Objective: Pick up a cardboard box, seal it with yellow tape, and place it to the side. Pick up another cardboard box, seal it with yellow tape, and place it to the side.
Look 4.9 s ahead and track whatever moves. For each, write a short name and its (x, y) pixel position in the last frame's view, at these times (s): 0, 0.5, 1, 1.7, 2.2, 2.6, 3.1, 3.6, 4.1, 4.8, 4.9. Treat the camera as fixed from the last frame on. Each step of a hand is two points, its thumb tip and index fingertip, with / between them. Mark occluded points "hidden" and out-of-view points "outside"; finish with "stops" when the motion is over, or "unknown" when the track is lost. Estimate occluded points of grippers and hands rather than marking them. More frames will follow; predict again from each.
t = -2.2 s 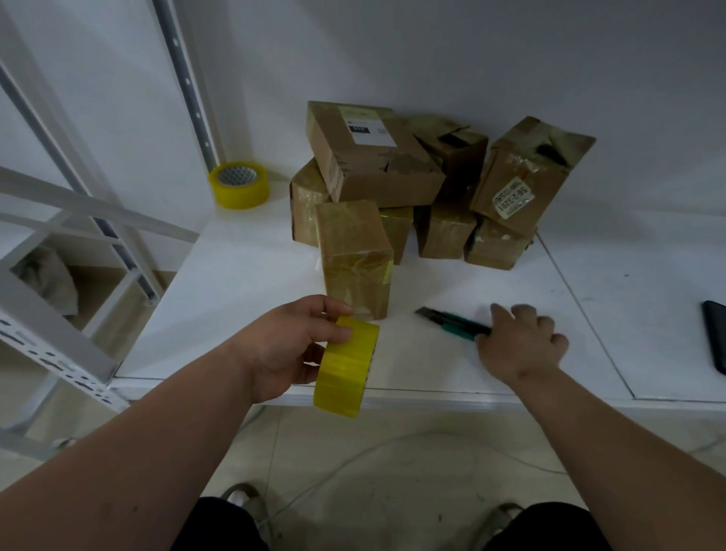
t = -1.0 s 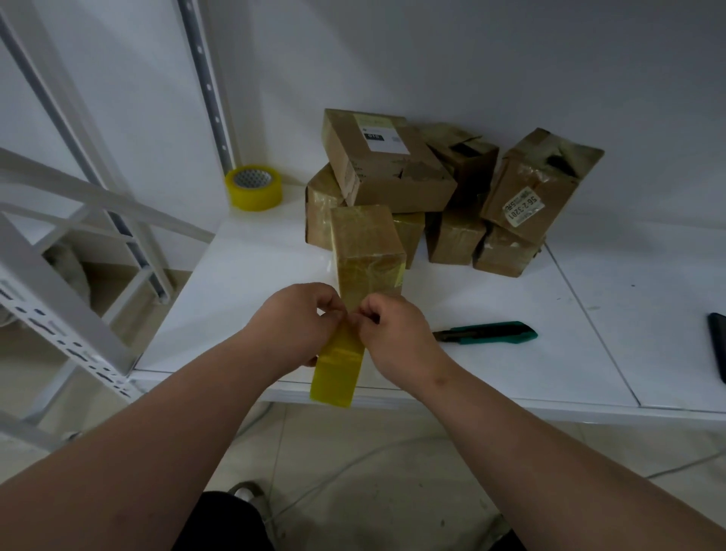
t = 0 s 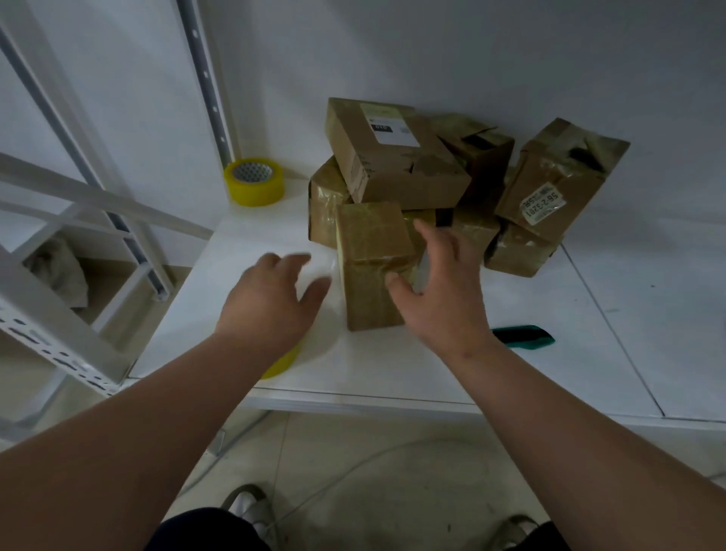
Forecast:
small taped cardboard box: (374, 264) (377, 263) (412, 273) (661, 301) (637, 247) stops
cardboard box with white number sticker: (560, 180) (560, 180) (560, 180) (560, 180) (566, 177) (562, 178) (528, 174) (385, 322) (382, 324) (387, 317) (387, 317)
left hand: (323, 272)/(305, 249) (366, 270)/(358, 226) (388, 331)/(412, 278) (552, 290)/(545, 255) (578, 220)/(560, 162) (589, 170)/(531, 140) (508, 148)/(478, 130) (340, 274)/(309, 277) (355, 307)/(318, 267) (347, 336)/(353, 297) (347, 335)/(354, 296)
right hand: (387, 271)/(414, 222) (393, 277)/(389, 229) (398, 261)/(456, 216) (686, 288)/outside (632, 255)/(687, 229) (588, 201)/(608, 157) (527, 253)/(580, 179) (414, 352)/(411, 335) (441, 323)/(442, 276) (375, 370)/(358, 299) (376, 369)/(357, 299)

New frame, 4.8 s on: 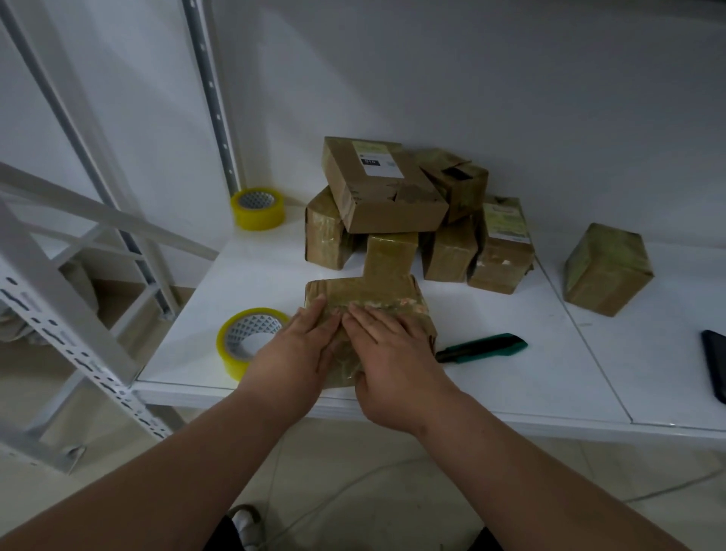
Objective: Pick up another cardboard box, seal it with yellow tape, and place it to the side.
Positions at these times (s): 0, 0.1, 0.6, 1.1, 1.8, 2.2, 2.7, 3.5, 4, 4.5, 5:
yellow tape roll: (252, 341) (252, 341) (252, 341) (252, 341) (258, 343) (249, 335) (286, 296) (367, 403) (400, 376) (482, 329) (521, 319)
left hand: (333, 340)/(340, 306) (333, 339)/(341, 305) (332, 338)/(339, 299) (342, 331)/(330, 289) (240, 341)/(234, 311) (217, 337)/(222, 317) (269, 323)/(269, 294) (332, 335)/(333, 347) (327, 310)/(330, 322) (284, 265)/(293, 271) (290, 293)/(292, 298)
right hand: (357, 369)/(342, 307) (358, 369)/(342, 306) (361, 362)/(347, 299) (355, 343)/(355, 300) (330, 342)/(324, 310) (329, 334)/(321, 312) (287, 318)/(286, 299) (360, 401)/(355, 387) (406, 375)/(409, 368) (484, 296)/(482, 305) (476, 282)/(501, 299)

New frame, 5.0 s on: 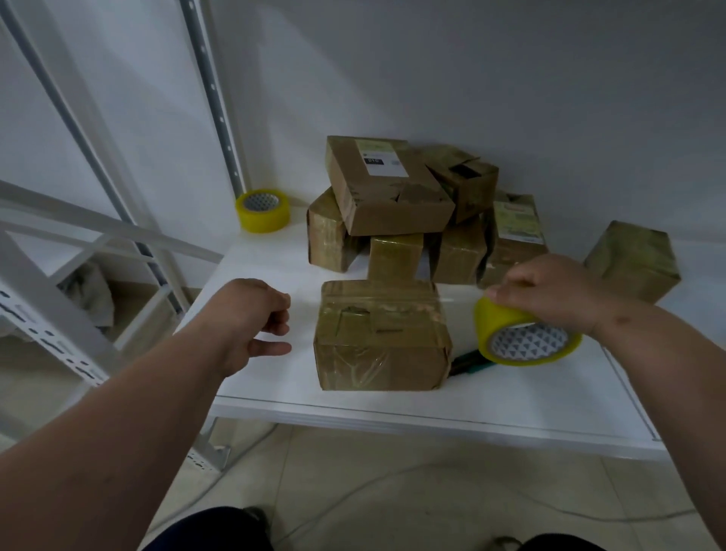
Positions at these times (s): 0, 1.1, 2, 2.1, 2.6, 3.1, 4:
yellow tape roll: (528, 329) (486, 347) (491, 329) (491, 329) (472, 335) (490, 275) (439, 256)
cardboard box with white number sticker: (381, 335) (381, 335) (381, 335) (381, 335) (382, 331) (386, 317) (339, 321)
left hand: (286, 300)/(288, 305) (312, 335)/(315, 343) (367, 349)/(355, 292) (364, 343)/(354, 291) (397, 359)/(380, 263) (399, 340)/(384, 218) (335, 346)/(308, 245)
right hand: (481, 287)/(508, 306) (447, 310)/(478, 329) (379, 373)/(376, 297) (381, 364)/(379, 294) (485, 347)/(479, 292) (501, 281)/(489, 245) (449, 254)/(426, 215)

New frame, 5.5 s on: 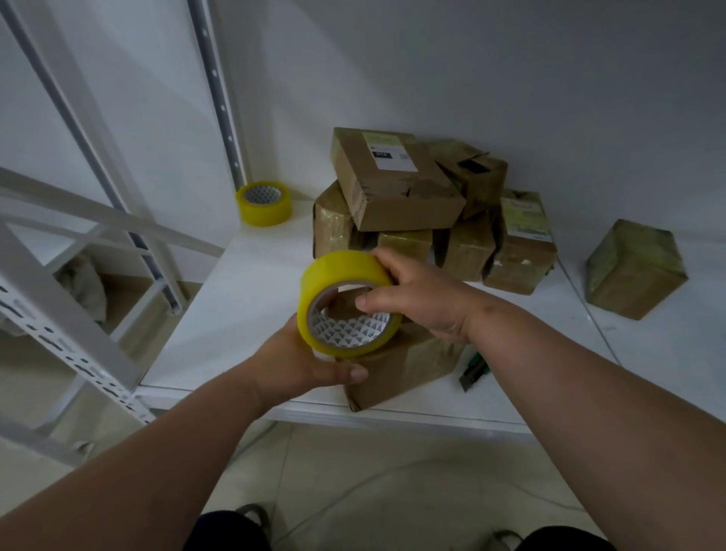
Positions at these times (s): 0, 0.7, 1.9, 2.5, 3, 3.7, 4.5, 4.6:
yellow tape roll: (349, 304) (491, 291) (435, 244) (400, 257) (418, 325) (413, 256) (371, 306) (389, 306)
cardboard box with white number sticker: (397, 361) (380, 332) (363, 325) (326, 336) (322, 337) (345, 320) (328, 351) (334, 347)
left hand: (364, 376)/(356, 305) (339, 365)/(332, 283) (359, 351)/(339, 240) (323, 343)/(306, 236) (315, 348)/(325, 253) (331, 309)/(303, 231) (292, 387)/(282, 286) (298, 383)/(291, 279)
right hand: (347, 300)/(345, 270) (503, 284)/(483, 260) (435, 240)/(436, 214) (382, 216)/(385, 212) (390, 306)/(389, 285) (428, 262)/(409, 235) (365, 252)/(360, 264) (380, 252)/(376, 266)

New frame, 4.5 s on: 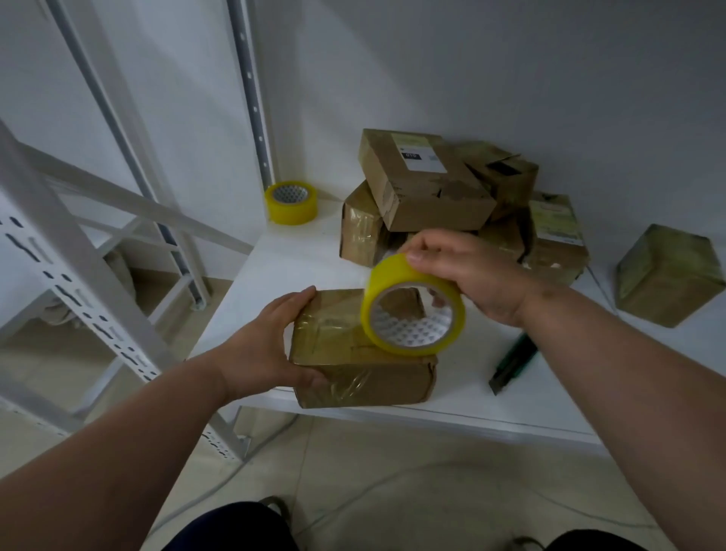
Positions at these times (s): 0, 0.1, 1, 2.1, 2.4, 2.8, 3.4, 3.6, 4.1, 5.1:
yellow tape roll: (413, 306) (430, 306) (488, 324) (488, 324) (465, 338) (472, 334) (455, 250) (474, 254) (517, 294) (404, 269)
cardboard box with white number sticker: (361, 349) (367, 345) (366, 340) (372, 344) (371, 344) (353, 349) (404, 337) (395, 335) (378, 334) (387, 339)
left hand: (327, 383)/(315, 284) (332, 378)/(324, 278) (358, 378)/(354, 288) (372, 356)/(387, 316) (395, 370)/(378, 312) (402, 388)/(426, 282) (400, 357)/(391, 254) (379, 364)/(369, 244) (351, 365)/(344, 253) (369, 357)/(363, 263)
right hand: (403, 253)/(397, 264) (418, 252)/(413, 266) (362, 370)/(367, 302) (417, 366)/(398, 293) (469, 345)/(468, 284) (447, 335)/(443, 297) (459, 284)/(448, 241) (489, 275)/(477, 245) (518, 291)/(497, 266) (411, 276)/(403, 258)

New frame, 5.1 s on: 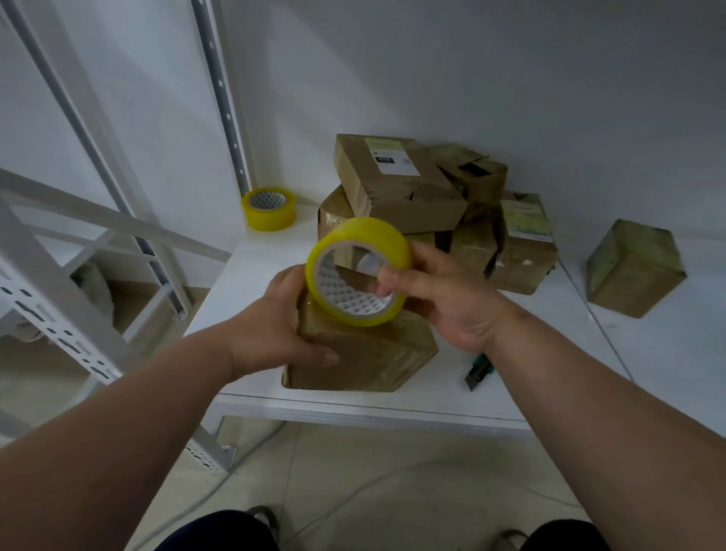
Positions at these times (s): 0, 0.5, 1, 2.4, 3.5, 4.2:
yellow tape roll: (358, 273) (388, 294) (436, 296) (433, 338) (430, 340) (429, 257)
cardboard box with white number sticker: (360, 341) (334, 343) (339, 338) (335, 338) (342, 342) (370, 327)
left hand: (342, 360)/(334, 267) (304, 375)/(291, 280) (304, 370)/(296, 277) (304, 370)/(317, 300) (368, 363)/(354, 298) (358, 351)/(364, 235)
right hand: (377, 278)/(372, 260) (373, 289)/(373, 255) (422, 292)/(398, 247) (428, 337)/(397, 292) (437, 357)/(431, 288) (428, 257)/(422, 227)

